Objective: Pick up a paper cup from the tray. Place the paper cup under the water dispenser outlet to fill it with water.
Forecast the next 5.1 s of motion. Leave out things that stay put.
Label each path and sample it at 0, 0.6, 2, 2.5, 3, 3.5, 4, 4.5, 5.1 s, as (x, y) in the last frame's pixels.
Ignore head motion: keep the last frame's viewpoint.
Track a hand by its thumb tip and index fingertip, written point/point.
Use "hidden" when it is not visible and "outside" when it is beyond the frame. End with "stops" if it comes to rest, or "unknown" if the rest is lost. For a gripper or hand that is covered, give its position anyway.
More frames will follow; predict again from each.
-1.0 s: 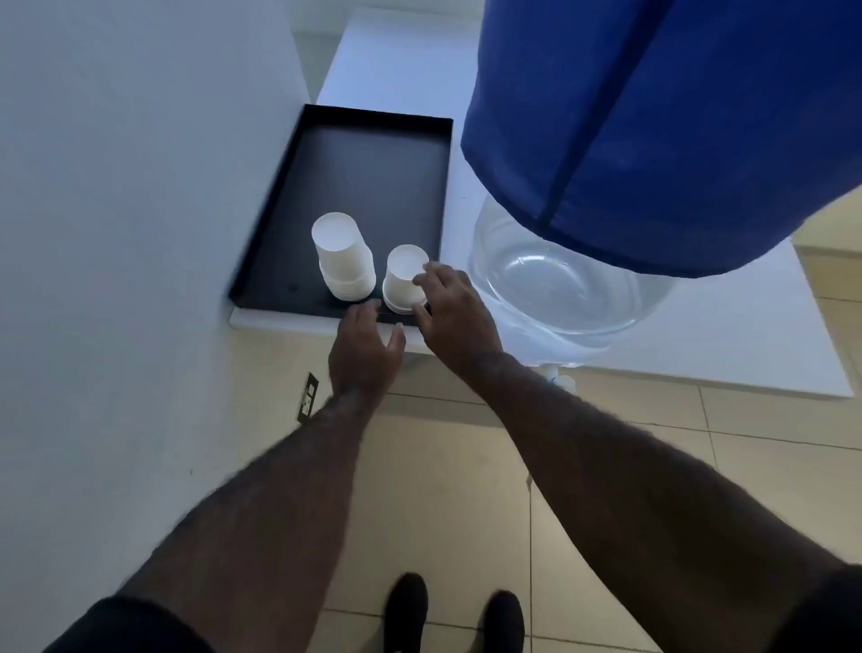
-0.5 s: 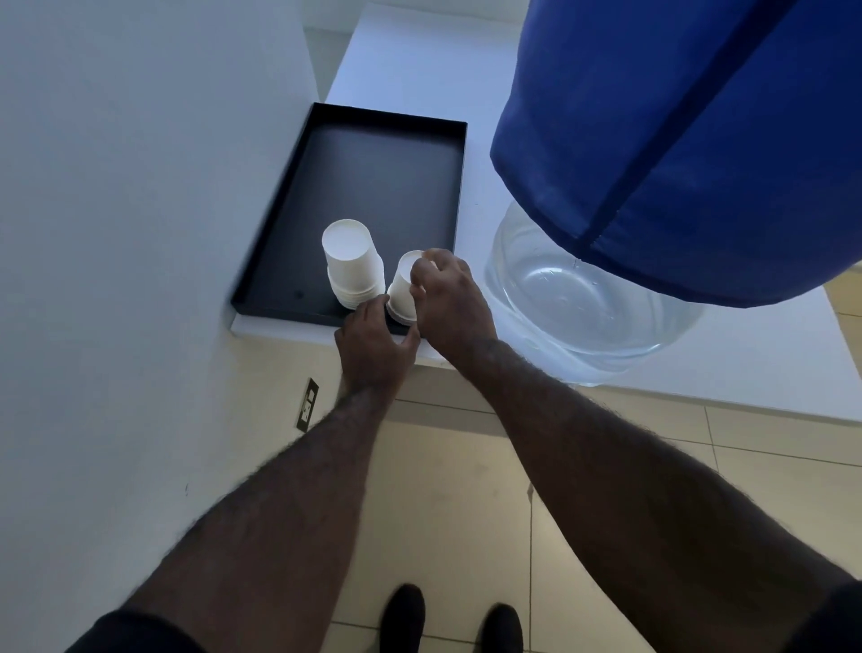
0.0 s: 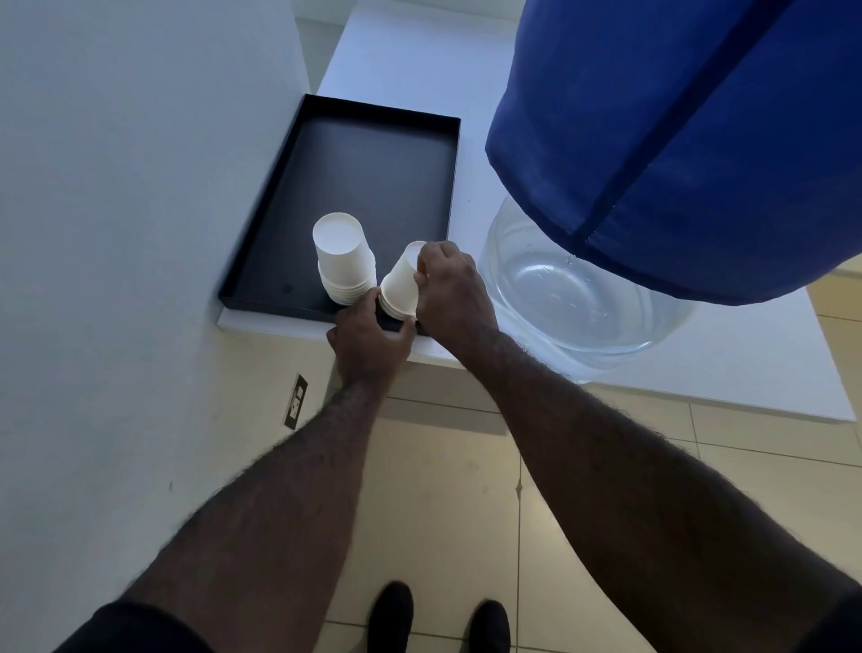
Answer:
white paper cup: (404, 276) (403, 268) (467, 372) (521, 438) (559, 432) (563, 428) (555, 427) stops
left hand: (413, 318)/(383, 298) (408, 311)/(389, 304) (432, 336)/(426, 312) (552, 460)/(524, 381) (575, 448)/(574, 397) (590, 423)/(575, 403) (588, 381)/(575, 381) stops
right hand: (426, 272)/(425, 263) (420, 272)/(420, 250) (489, 387)/(492, 362) (485, 464)/(518, 419) (532, 447)/(568, 419) (528, 437)/(563, 409) (529, 444)/(564, 411) stops

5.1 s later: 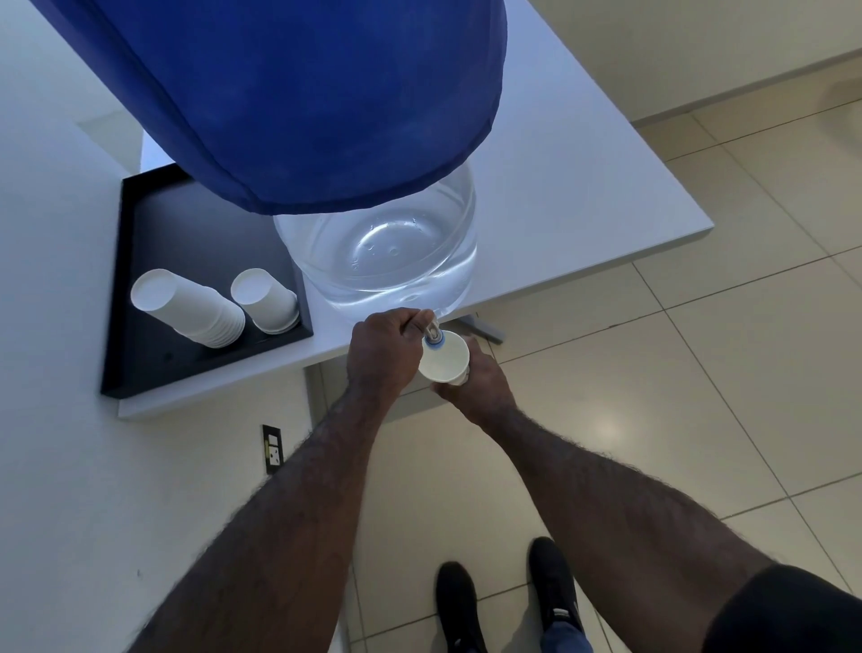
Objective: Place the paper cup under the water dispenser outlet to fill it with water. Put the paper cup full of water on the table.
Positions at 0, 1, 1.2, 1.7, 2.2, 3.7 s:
white paper cup: (444, 359) (450, 360) (451, 358) (458, 373) (510, 349) (518, 236)
left hand: (426, 306)/(423, 311) (430, 340)/(431, 328) (437, 344)/(435, 327) (441, 364)/(436, 342) (447, 358)/(438, 347) (449, 358)/(443, 347)
right hand: (430, 386)/(450, 342) (429, 382)/(453, 341) (428, 381)/(452, 339) (432, 397)/(459, 355) (487, 373)/(520, 332) (503, 278)/(558, 222)

